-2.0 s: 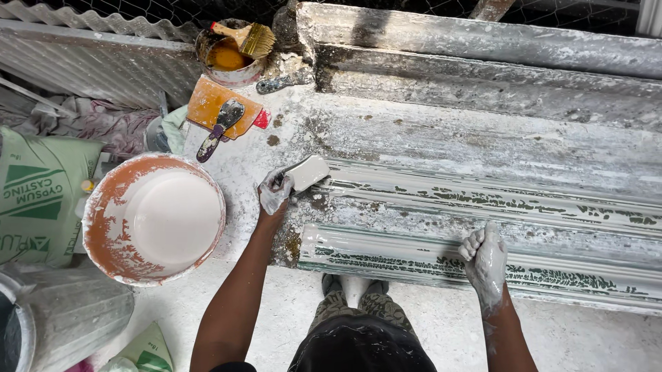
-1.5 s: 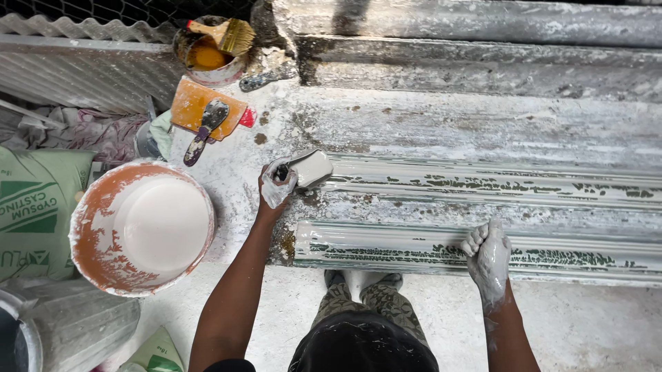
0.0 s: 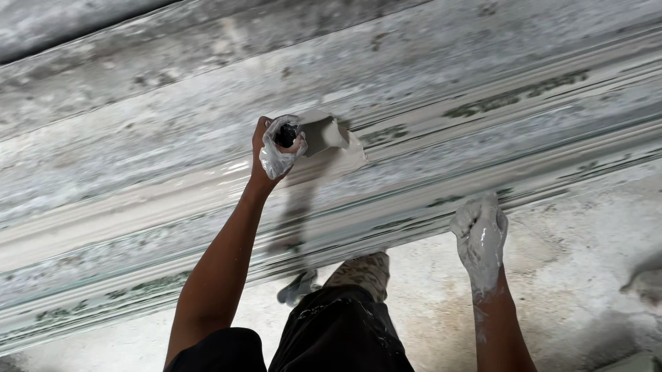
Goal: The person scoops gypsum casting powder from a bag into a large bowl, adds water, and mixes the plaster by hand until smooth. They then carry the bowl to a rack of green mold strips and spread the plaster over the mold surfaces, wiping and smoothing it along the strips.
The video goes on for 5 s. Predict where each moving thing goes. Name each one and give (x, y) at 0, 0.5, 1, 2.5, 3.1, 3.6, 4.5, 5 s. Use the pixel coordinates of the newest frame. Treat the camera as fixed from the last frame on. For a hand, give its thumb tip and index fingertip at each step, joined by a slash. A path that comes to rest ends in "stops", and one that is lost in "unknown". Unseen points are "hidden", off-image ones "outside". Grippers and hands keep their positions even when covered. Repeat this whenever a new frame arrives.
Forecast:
metal scoop with black handle: (316, 134) (482, 83) (652, 31) (640, 49) (450, 99) (260, 192) outside outside
left hand: (303, 138)/(290, 126) (473, 83)/(460, 68) (647, 38)/(641, 14) (648, 58)/(637, 38) (470, 106)/(434, 113) (278, 201)/(259, 203) (18, 318)/(2, 316) outside
right hand: (492, 194)/(477, 219) outside outside outside (526, 33)/(541, 28) (323, 90)/(332, 96) (72, 166)/(94, 180) outside

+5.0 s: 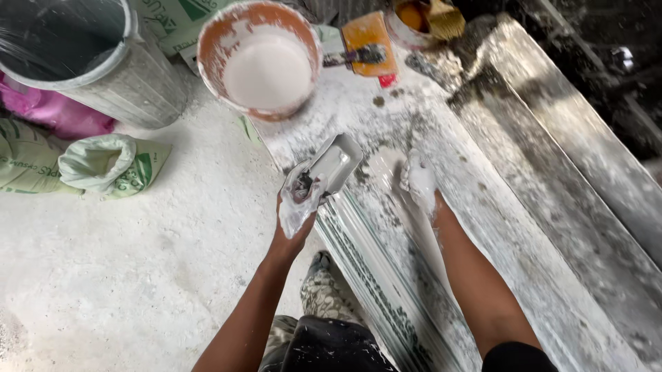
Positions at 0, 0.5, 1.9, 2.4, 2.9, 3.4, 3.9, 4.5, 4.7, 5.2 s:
metal scoop with black handle: (329, 168) (290, 97) (303, 70) (343, 163) (331, 190) (344, 205) (407, 286) outside outside outside
left hand: (320, 186)/(312, 165) (277, 118)/(266, 91) (279, 57)/(289, 59) (321, 145)/(327, 143) (320, 184)/(327, 174) (333, 200)/(340, 187) (397, 275)/(404, 262) outside outside outside
right hand: (415, 148)/(411, 167) (415, 125)/(407, 137) (429, 267)/(411, 268) (442, 331)/(427, 333) (438, 370)/(420, 366) outside outside outside outside outside

